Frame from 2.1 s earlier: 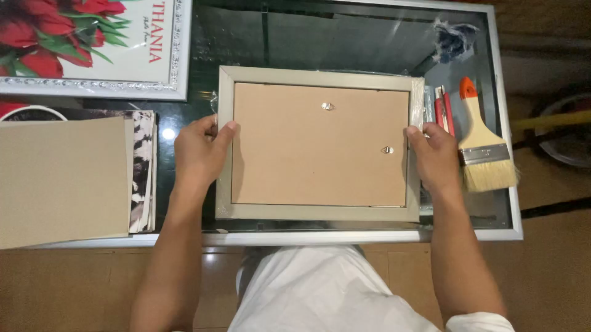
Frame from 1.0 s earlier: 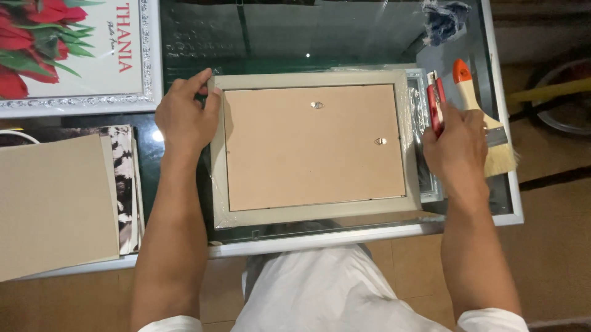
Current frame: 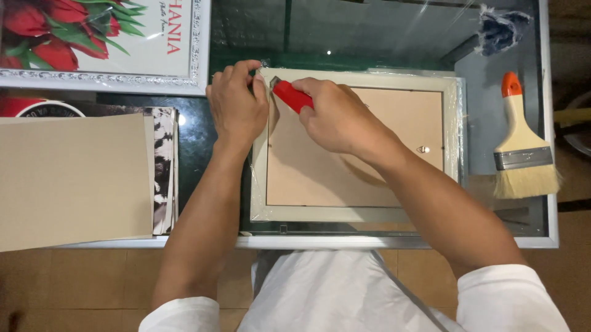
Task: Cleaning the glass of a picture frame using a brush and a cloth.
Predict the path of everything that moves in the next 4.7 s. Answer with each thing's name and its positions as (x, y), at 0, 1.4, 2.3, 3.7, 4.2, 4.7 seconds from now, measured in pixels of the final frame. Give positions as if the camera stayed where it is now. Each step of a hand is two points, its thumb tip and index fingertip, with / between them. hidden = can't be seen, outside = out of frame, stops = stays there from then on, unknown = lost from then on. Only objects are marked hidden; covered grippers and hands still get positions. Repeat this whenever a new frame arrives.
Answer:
red utility knife: (293, 96) (320, 84) (485, 104) (310, 114) (298, 217) (328, 204)
left hand: (256, 78)/(258, 67) (265, 78)/(259, 68) (268, 76)/(259, 66) (260, 76)/(260, 68) stops
right hand: (309, 112)/(294, 91) (346, 81)/(321, 79) (489, 117)/(480, 110) (324, 131)/(310, 100) (330, 230)/(308, 216) (365, 198)/(327, 193)

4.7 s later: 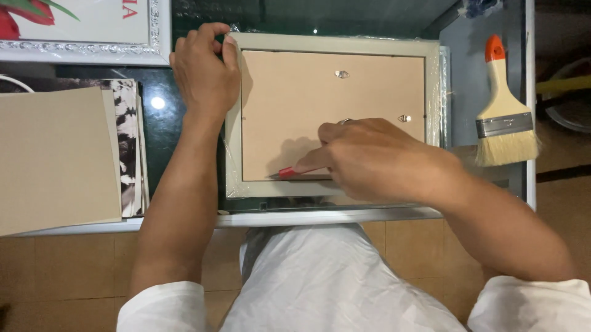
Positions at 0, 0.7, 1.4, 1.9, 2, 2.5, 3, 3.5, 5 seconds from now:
red utility knife: (292, 172) (471, 158) (217, 40) (216, 167) (223, 178) (254, 174) (450, 171) (298, 48) (493, 68)
right hand: (339, 170)/(300, 167) (498, 158)/(461, 166) (283, 64)/(270, 44) (291, 170)/(272, 155) (293, 186)/(269, 169) (324, 183)/(298, 179) (501, 177)/(465, 180) (335, 61)/(311, 52) (477, 84)/(461, 74)

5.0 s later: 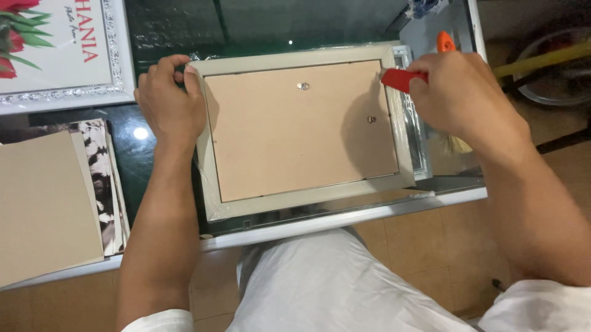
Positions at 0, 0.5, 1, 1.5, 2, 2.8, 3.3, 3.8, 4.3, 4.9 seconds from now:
red utility knife: (401, 80) (436, 167) (408, 85) (420, 68) stops
left hand: (189, 72)/(188, 63) (188, 71)/(188, 61) (202, 75)/(187, 60) (240, 83)/(238, 78) (215, 129)/(213, 124) (255, 194)/(249, 195) (265, 199)/(257, 197) (213, 137)/(207, 130) (242, 76)/(241, 69) (241, 74)/(235, 71)
right hand: (426, 85)/(412, 76) (465, 178)/(447, 152) (413, 105)/(406, 95) (351, 73)/(356, 68) (380, 120)/(384, 111) (372, 182)/(374, 179) (366, 183)/(367, 177) (387, 116)/(392, 109) (349, 69)/(355, 60) (346, 66)/(358, 63)

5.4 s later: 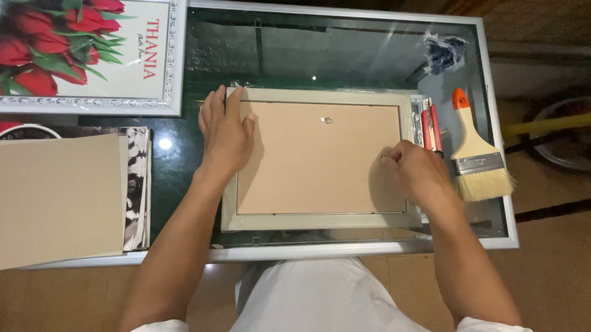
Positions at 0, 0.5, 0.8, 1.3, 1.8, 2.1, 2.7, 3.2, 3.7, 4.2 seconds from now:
left hand: (250, 119)/(241, 90) (250, 119)/(237, 90) (248, 139)/(233, 124) (238, 166)/(236, 168) (263, 200)/(262, 204) (270, 219)/(264, 221) (268, 207)/(265, 214) (266, 111)/(263, 105) (261, 108)/(254, 111) (233, 170)/(226, 171)
right hand: (388, 165)/(391, 165) (385, 159)/(392, 168) (401, 154)/(406, 158) (405, 159)/(412, 162) (382, 205)/(382, 204) (381, 221)/(379, 219) (377, 204)/(371, 198) (374, 113)/(375, 112) (382, 119)/(384, 121) (402, 164)/(412, 164)

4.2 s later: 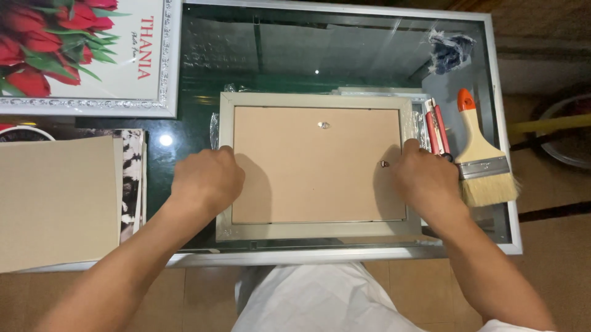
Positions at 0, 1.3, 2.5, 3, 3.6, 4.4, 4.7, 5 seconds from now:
brown backing board: (319, 165) (319, 165) (325, 162) (328, 165) (366, 110) (317, 30) (311, 37) (313, 44)
left hand: (228, 170)/(222, 170) (255, 181)/(232, 142) (254, 179)/(233, 145) (255, 184)/(231, 145) (218, 138)/(207, 119) (241, 71)/(232, 51) (243, 71)/(236, 55) (237, 73)/(221, 59)
right hand: (403, 165)/(413, 164) (419, 150)/(416, 142) (396, 156)/(407, 145) (397, 168)/(400, 153) (450, 134)/(466, 115) (378, 70)/(390, 54) (374, 70)/(388, 57) (399, 75)/(401, 63)

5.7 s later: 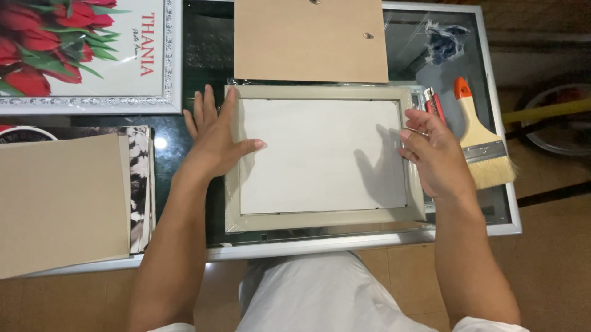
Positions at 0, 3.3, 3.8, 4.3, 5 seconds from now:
paintbrush with orange-tipped handle: (479, 138) (484, 126) (294, 103) (437, 111) (306, 125)
right hand: (401, 133)/(409, 112) (465, 152)/(491, 119) (269, 156)/(276, 90) (415, 150)/(423, 113) (295, 141)/(301, 127)

